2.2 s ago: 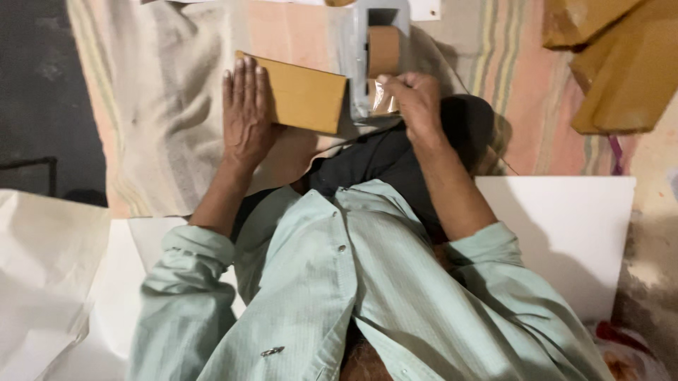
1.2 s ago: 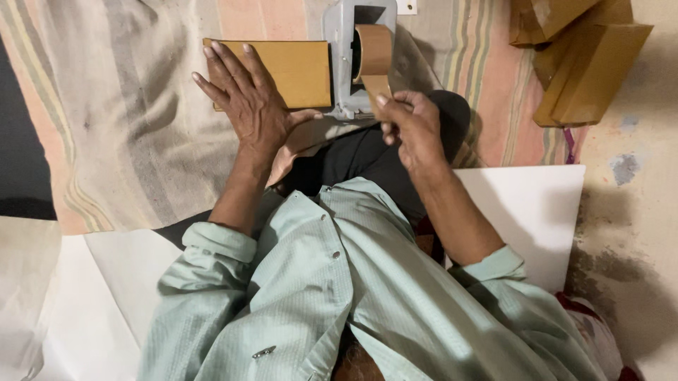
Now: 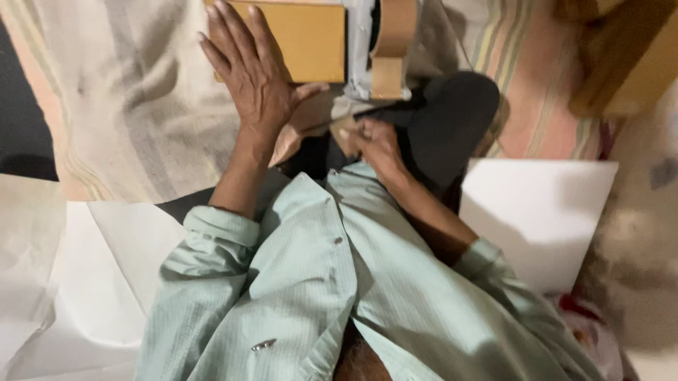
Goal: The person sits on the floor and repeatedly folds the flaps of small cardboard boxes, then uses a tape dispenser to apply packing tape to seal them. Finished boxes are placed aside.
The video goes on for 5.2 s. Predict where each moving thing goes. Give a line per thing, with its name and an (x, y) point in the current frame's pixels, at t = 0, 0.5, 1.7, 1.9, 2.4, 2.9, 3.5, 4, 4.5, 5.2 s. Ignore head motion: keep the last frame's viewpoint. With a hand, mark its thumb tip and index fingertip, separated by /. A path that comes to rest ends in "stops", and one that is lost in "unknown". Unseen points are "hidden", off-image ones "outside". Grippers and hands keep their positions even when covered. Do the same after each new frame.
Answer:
small brown cardboard box: (279, 42) (290, 50) (292, 53) (293, 52) (298, 54) (313, 67) (305, 74) (304, 56) stops
strip of brown packing tape: (345, 134) (246, 45) (244, 53) (246, 52) (248, 54) hidden hidden hidden hidden hidden
left hand: (331, 88)/(252, 18) (268, 62)/(203, 32) (274, 65)/(217, 37) (276, 66)/(224, 40) (270, 76)/(223, 44) (263, 52)/(239, 25) (256, 48)/(235, 20) (270, 39)/outside (302, 37)/outside (263, 60)/(273, 29)
right hand: (345, 134)/(351, 141) (254, 35)/(271, 49) (223, 36)/(248, 40) (238, 45)/(263, 37) (272, 68)/(265, 46) (292, 132)/(286, 74) (282, 118)/(263, 44) (293, 112)/(293, 42) (307, 105)/(313, 42) (308, 86)/(315, 44)

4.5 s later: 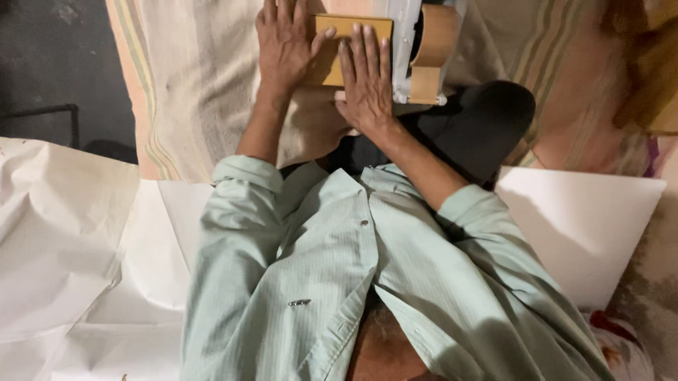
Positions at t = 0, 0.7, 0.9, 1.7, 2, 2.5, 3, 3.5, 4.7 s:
small brown cardboard box: (337, 51) (337, 51) (320, 50) (313, 38) (317, 37) (324, 32) (326, 24) (325, 17) (330, 22)
left hand: (334, 38)/outside (298, 58)/(308, 31) (293, 60)/(289, 47) (268, 28)/(249, 17) (273, 23)/(255, 10) (276, 18)/(266, 8) (307, 43)/(264, 8) (309, 52)/(268, 8) (307, 45)/outside
right hand: (335, 101)/(343, 43) (336, 82)/(345, 44) (333, 65)/(348, 32) (329, 72)/outside (371, 15)/outside (379, 10)/outside (366, 15)/outside (341, 7)/outside (341, 64)/outside

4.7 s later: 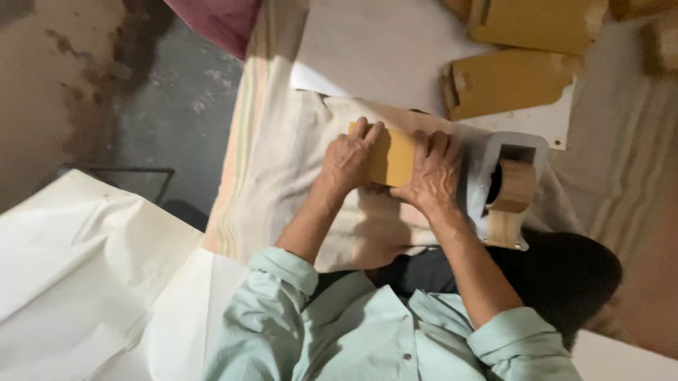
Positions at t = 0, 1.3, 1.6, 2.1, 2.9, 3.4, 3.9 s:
left hand: (369, 171)/(381, 126) (368, 184)/(379, 129) (377, 190)/(376, 133) (382, 140)/(371, 138) stops
right hand: (397, 192)/(424, 136) (376, 188)/(414, 134) (379, 174)/(413, 132) (391, 160)/(414, 140) stops

